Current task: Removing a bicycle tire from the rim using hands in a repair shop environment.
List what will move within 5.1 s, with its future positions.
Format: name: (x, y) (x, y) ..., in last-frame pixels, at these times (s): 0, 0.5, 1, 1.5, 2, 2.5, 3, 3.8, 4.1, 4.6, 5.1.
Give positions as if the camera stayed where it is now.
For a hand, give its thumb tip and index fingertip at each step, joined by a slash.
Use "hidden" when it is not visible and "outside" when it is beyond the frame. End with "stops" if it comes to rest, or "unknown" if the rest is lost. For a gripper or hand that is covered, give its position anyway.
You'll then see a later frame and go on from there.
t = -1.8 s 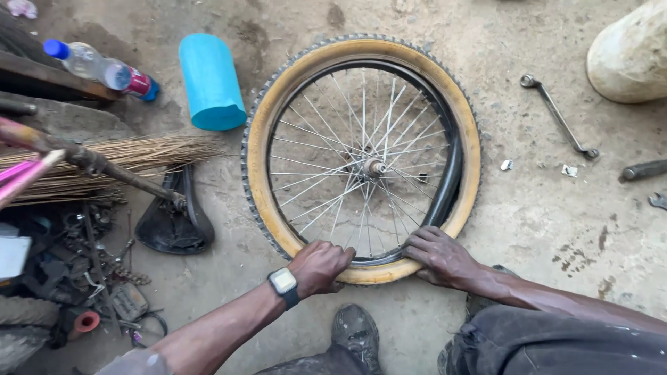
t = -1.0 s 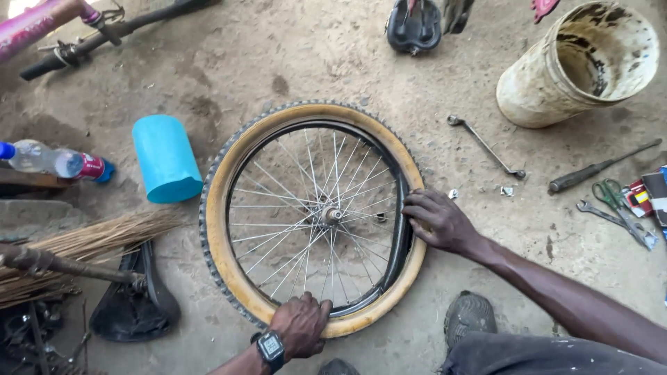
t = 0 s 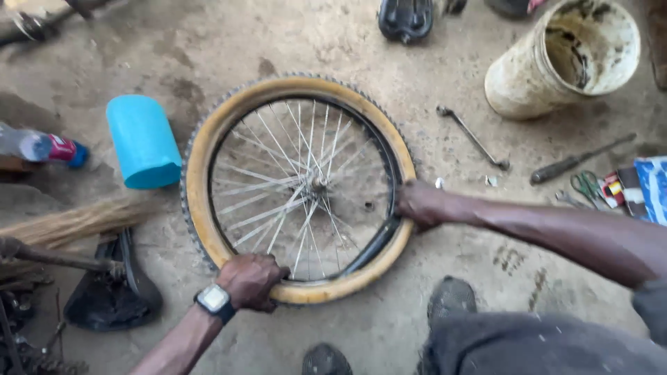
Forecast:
bicycle wheel with tan-walled knobby tire: (300, 189) (301, 187) (300, 180) (302, 177) (299, 184) (305, 183) (307, 184) (306, 183) (306, 184) (313, 186) (360, 159)
left hand: (271, 306)/(272, 284) (265, 302)/(266, 283) (308, 302)/(326, 276) (325, 293)/(334, 289) (321, 304)/(338, 274) (303, 298)/(316, 287) (294, 309)/(297, 278) (223, 210)/(193, 184) (222, 203)/(198, 182) (233, 228)/(216, 224) (257, 223)/(257, 204)
right hand: (414, 229)/(403, 218) (408, 237)/(399, 224) (401, 235)/(391, 230) (396, 234)/(388, 234) (402, 263)/(383, 244) (380, 279)/(365, 258) (363, 288)/(355, 271) (395, 158)/(410, 137) (396, 153)/(410, 138) (397, 154)/(405, 150) (498, 137)/(490, 121)

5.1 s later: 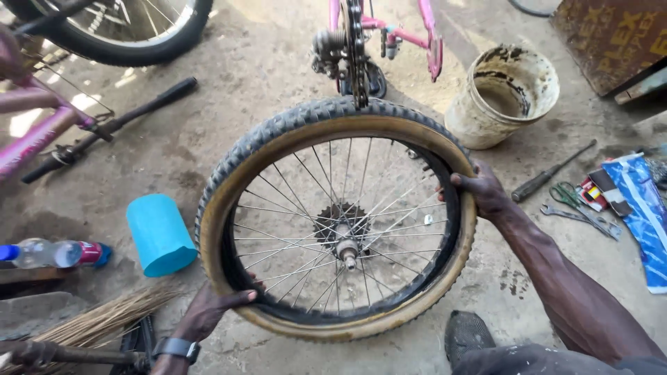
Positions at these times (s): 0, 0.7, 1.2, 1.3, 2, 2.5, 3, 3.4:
bicycle wheel with tan-walled knobby tire: (338, 220) (326, 232) (304, 249) (314, 252) (322, 242) (323, 265) (331, 260) (330, 263)
left hand: (256, 295)/(256, 277) (232, 294)/(165, 222) (253, 232)/(204, 233) (255, 228)/(205, 245) (266, 245)/(219, 220) (299, 263)/(237, 277) (264, 291)/(227, 270) (281, 263)/(238, 285)
right hand: (450, 180)/(443, 165) (423, 215)/(424, 172) (406, 209)/(412, 172) (412, 210)/(417, 176) (420, 202)/(423, 173) (375, 210)/(374, 168) (395, 201)/(400, 157) (352, 224)/(353, 164)

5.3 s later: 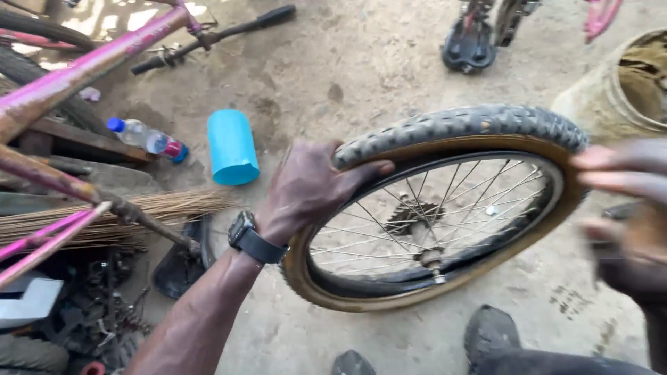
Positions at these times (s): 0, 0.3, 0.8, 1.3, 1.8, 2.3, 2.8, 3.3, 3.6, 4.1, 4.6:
bicycle wheel with tan-walled knobby tire: (429, 210) (455, 217) (471, 217) (473, 216) (328, 214) (373, 197) (374, 208) (333, 203) (319, 205) (338, 227) (289, 232)
left hand: (390, 163)/(340, 179) (425, 187)/(386, 145) (408, 196)/(372, 187) (401, 208)/(368, 171) (232, 211)/(234, 217) (252, 211)/(274, 210) (387, 205)/(379, 121) (363, 203)/(324, 149) (343, 192)/(308, 172) (308, 237)/(272, 145) (310, 211)/(267, 175)
right hand: (553, 230)/(565, 165) (466, 172)/(487, 123) (583, 183)/(614, 134) (590, 188)/(639, 115) (441, 201)/(440, 192) (501, 199)/(502, 158) (419, 205)/(387, 134) (437, 172)/(439, 146) (412, 179)/(412, 123) (431, 187)/(443, 176) (392, 186)/(398, 145)

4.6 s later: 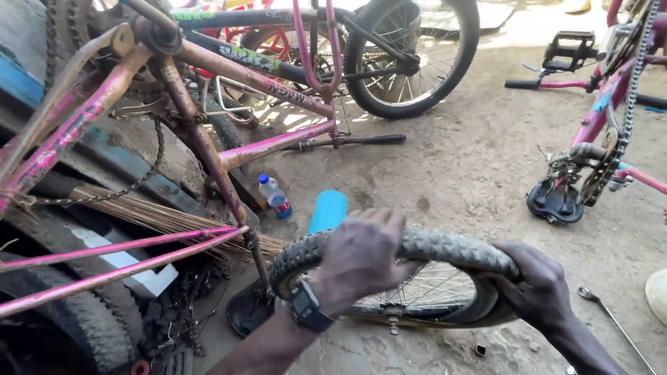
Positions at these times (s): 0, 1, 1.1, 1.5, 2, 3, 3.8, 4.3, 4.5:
bicycle wheel with tan-walled knobby tire: (396, 279) (390, 272) (400, 258) (426, 296) (490, 322) (493, 329) (515, 327) (578, 360) (588, 361)
left hand: (428, 262)/(404, 230) (413, 234)/(394, 205) (408, 228)/(385, 198) (380, 227)/(370, 235) (374, 311)/(384, 330) (393, 301)/(381, 281) (418, 328)/(451, 319) outside outside
right hand: (480, 275)/(491, 245) (487, 287)/(484, 282) (500, 298)/(498, 300) (540, 287)/(546, 272) (469, 217)/(491, 217) (412, 322)/(411, 304) outside/(479, 371) outside outside

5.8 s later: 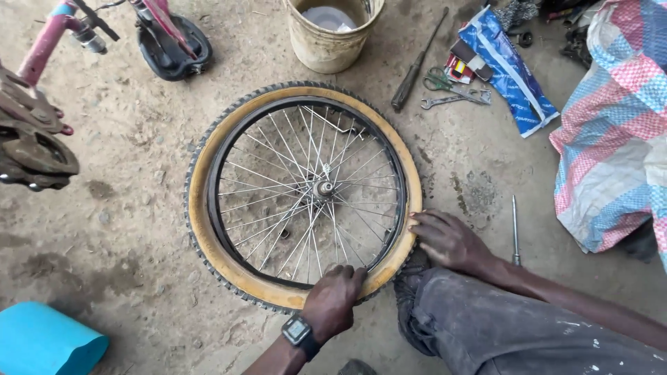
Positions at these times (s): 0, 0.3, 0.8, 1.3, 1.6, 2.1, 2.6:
left hand: (337, 302)/(360, 277) (293, 300)/(307, 281) (296, 308)/(293, 298) (290, 314)/(294, 304) (303, 328)/(300, 294) (357, 305)/(357, 281) (375, 289)/(383, 262)
right hand: (419, 245)/(411, 227) (405, 256)/(393, 240) (354, 316)/(346, 295) (369, 317)/(348, 292) (370, 302)/(358, 284) (382, 295)/(368, 271) (405, 190)/(410, 205)

